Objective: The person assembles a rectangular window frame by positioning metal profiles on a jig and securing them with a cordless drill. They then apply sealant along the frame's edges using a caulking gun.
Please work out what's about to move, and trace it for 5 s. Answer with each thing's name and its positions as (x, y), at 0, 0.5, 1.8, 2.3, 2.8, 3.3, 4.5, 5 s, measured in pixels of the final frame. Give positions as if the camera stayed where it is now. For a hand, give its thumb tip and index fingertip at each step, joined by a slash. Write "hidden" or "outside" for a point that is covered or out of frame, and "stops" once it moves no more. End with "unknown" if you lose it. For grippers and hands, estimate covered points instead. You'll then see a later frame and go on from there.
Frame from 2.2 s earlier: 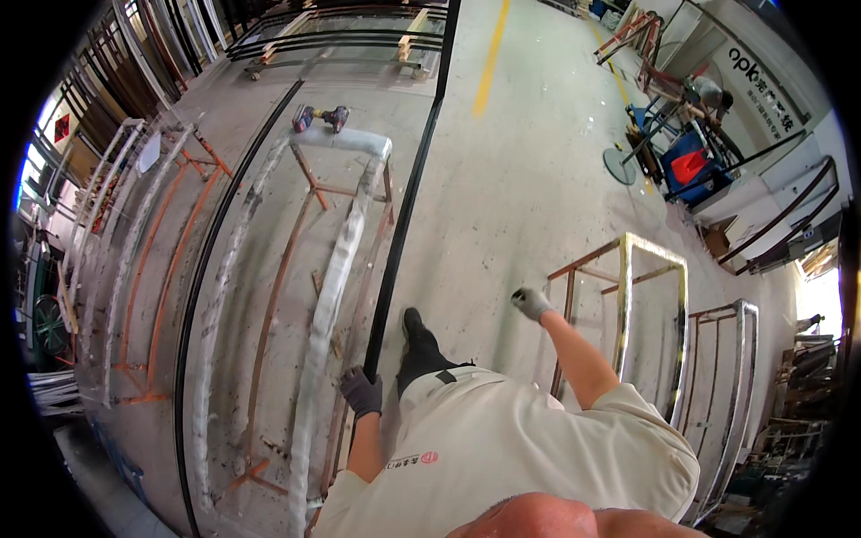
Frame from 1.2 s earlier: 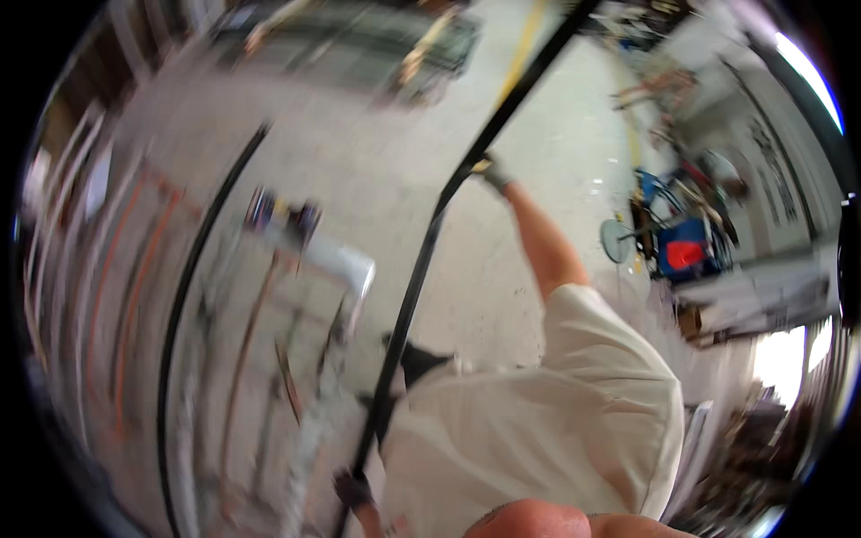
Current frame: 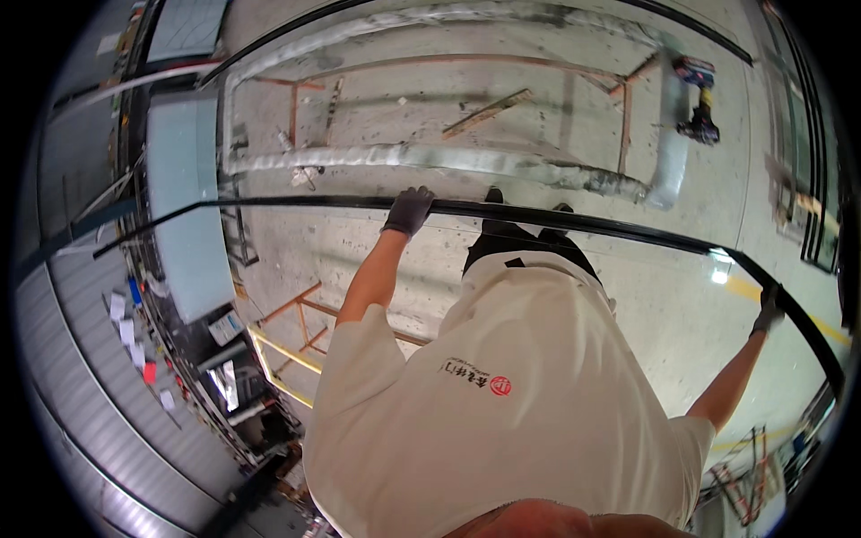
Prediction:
black U-shaped metal frame: (464, 208) (459, 205) (531, 203) (526, 207) (501, 193) (412, 204) stops
left hand: (427, 205)/(428, 199) (434, 202)/(436, 194) (405, 201)/(411, 180) (410, 202)/(414, 183) (412, 198)/(417, 183) (433, 248)/(426, 237) (451, 309)/(453, 313) (418, 302)/(424, 306)
right hand: (775, 285)/(776, 285) (780, 268)/(780, 276) (762, 256)/(763, 260) (764, 253)/(765, 257) (693, 271)/(695, 273) (648, 192)/(649, 191) outside outside

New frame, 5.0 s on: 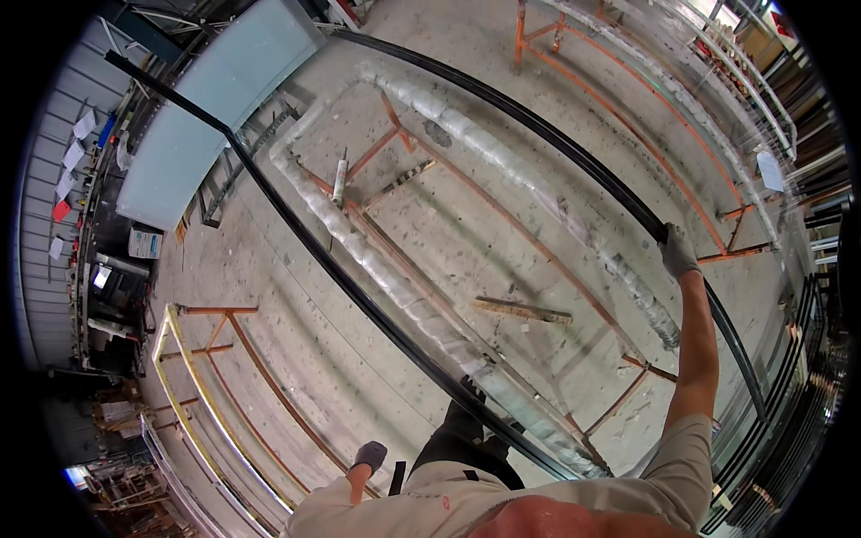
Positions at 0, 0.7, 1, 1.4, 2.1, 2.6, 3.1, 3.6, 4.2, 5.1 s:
long straight black metal profile: (585, 161) (717, 173) (815, 188) (807, 379) outside (550, 482) (486, 449) (402, 404) (387, 354) (446, 412)
left hand: (382, 448)/(382, 453) (419, 369)/(417, 372) (441, 362)/(439, 365) (387, 397)/(388, 400) (409, 461)/(452, 424) (516, 516)/(527, 515) (456, 504)/(467, 499) (334, 356)/(347, 355) (330, 302)/(336, 302) (357, 380)/(363, 374)
right hand: (662, 243)/(667, 225) (709, 177)/(711, 162) (835, 252)/(842, 212) unknown

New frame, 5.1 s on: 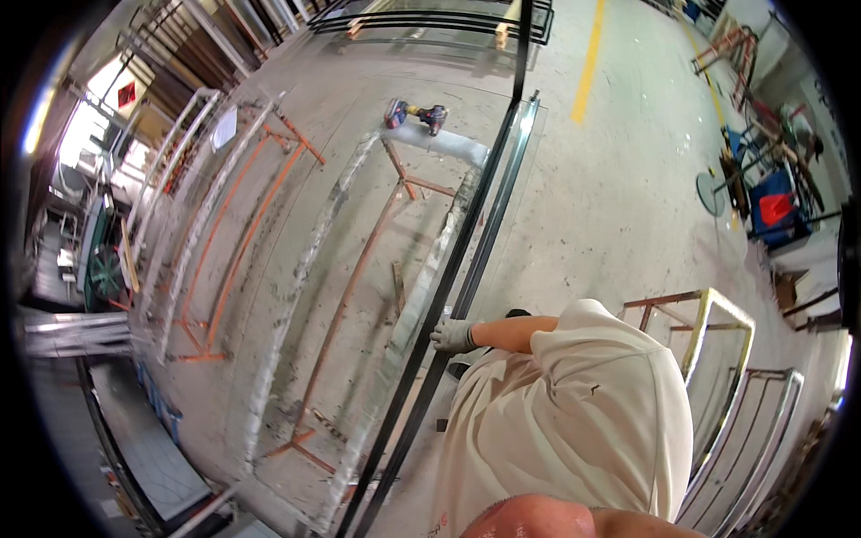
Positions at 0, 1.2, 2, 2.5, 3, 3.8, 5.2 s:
long straight black metal profile: (448, 343) (476, 230) (509, 155) outside stops
left hand: (445, 424)/(442, 419) (490, 278)/(486, 282) (522, 219)/(520, 232) (603, 220)/(606, 233) (634, 232)/(640, 240) (626, 329)/(629, 325) (481, 529)/(484, 525)
right hand: (450, 356)/(440, 346) (621, 256)/(626, 263) (540, 67)/(536, 68) (552, 88)/(549, 90) (557, 145)/(552, 148) (552, 363)/(546, 363) (395, 481)/(391, 474)

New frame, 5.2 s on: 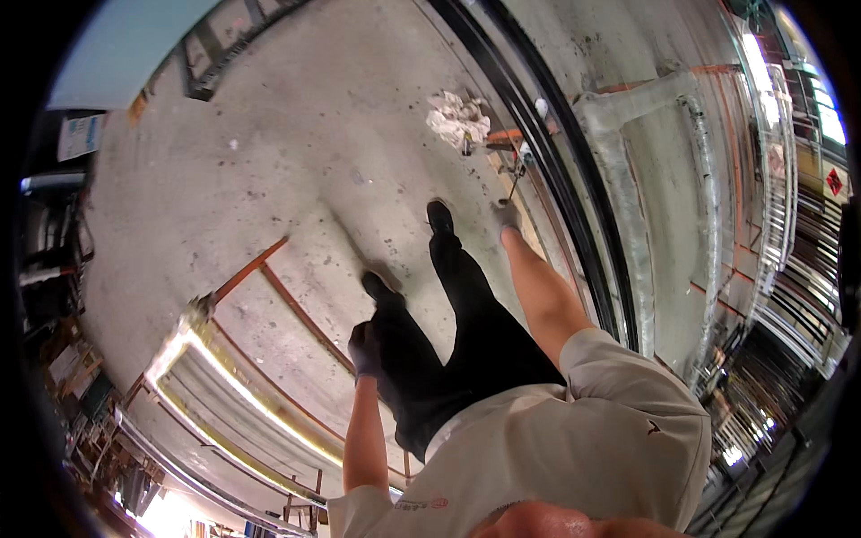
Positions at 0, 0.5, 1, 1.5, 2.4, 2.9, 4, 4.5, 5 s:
caulking gun: (530, 134) (536, 144) (527, 176) (421, 217) (323, 198) (324, 199) outside outside outside
crumpled stained paper: (457, 118) (457, 118) (457, 118) (457, 118) (450, 117) (400, 96) hidden outside outside
left hand: (369, 324)/(369, 323) (389, 314)/(389, 313) (387, 307)/(389, 306) (362, 279)/(368, 279) (329, 206)/(332, 208) (350, 198)/(341, 198) outside outside outside
right hand: (489, 202)/(499, 200) (520, 169)/(533, 169) (524, 191)/(519, 191) (431, 262)/(426, 264) (449, 144)/(455, 131) (415, 106)/(423, 103) unknown

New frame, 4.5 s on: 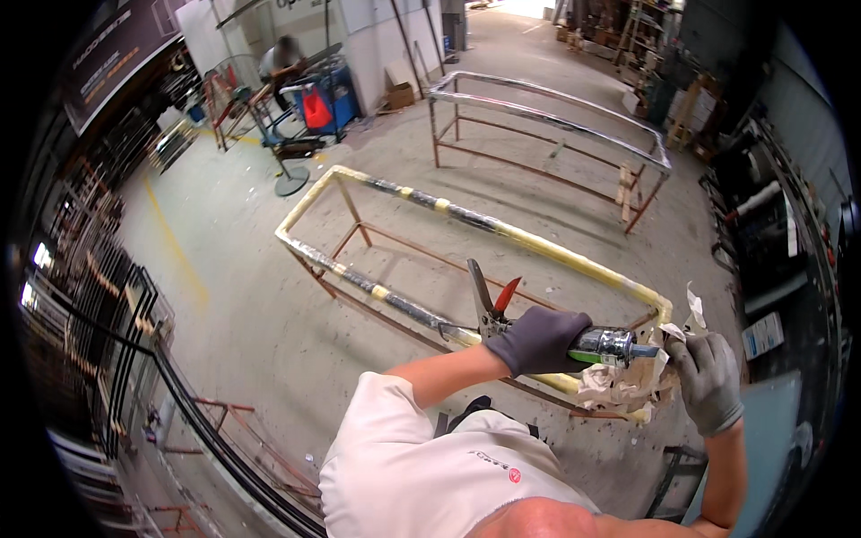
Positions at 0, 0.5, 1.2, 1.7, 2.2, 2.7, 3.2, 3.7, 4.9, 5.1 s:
caulking gun: (558, 342) (509, 329) (565, 328) (578, 330) (576, 363) (485, 402) (352, 345) (252, 323) (162, 303) (163, 296)
crumpled stained paper: (639, 374) (628, 370) (733, 354) (688, 384) (688, 389) (697, 387) (407, 323) (239, 267) (294, 222) (302, 249)
left hand: (586, 360)/(585, 332) (535, 334)/(534, 313) (585, 339)/(586, 316) (594, 338)/(603, 308) (601, 380)/(602, 346) (510, 415)/(494, 384) (375, 355)/(362, 326) (268, 329)/(253, 302) (170, 301)/(167, 300) (170, 296)/(166, 293)
right hand: (678, 363)/(678, 344) (681, 339)/(680, 327) (706, 336)/(710, 311) (697, 334)/(703, 327) (702, 360)/(706, 356) (691, 342)/(689, 325) (450, 313)/(441, 306) (281, 272)/(278, 266) (311, 251)/(315, 250) (320, 264)/(322, 258)

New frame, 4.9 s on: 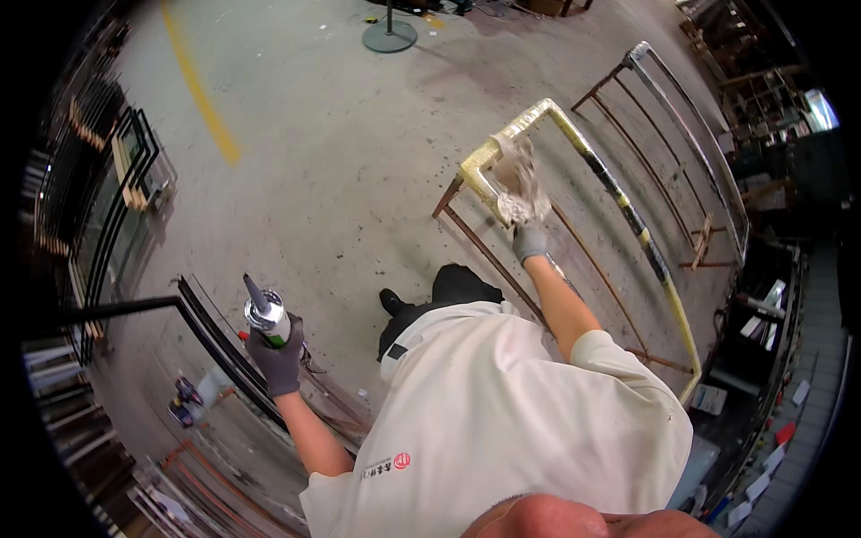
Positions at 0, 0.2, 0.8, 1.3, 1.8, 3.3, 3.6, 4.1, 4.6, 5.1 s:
caulking gun: (269, 323) (261, 299) (309, 244) (246, 222) (279, 214) (281, 198) (311, 184) (310, 193) (315, 248) (316, 247)
crumpled stained paper: (518, 186) (506, 221) (421, 84) (354, 122) (373, 155) (407, 189) (422, 170) (449, 100) (477, 162) (479, 169)
left hand: (295, 321)/(278, 312) (288, 303)/(270, 291) (334, 248)/(316, 220) (312, 209)/(298, 193) (314, 209)/(301, 184) (316, 210)/(303, 174) (332, 198)/(321, 155) (328, 208)/(317, 160) (332, 254)/(315, 225) (335, 252)/(319, 227)
right hand: (516, 229)/(517, 226) (513, 242)/(514, 232) (466, 149)/(478, 92) (423, 132)/(400, 121) (411, 142)/(397, 140) (424, 174)/(408, 167) (445, 134)/(425, 131) (502, 78)/(493, 74) (506, 202)/(511, 194) (491, 222)/(498, 217)

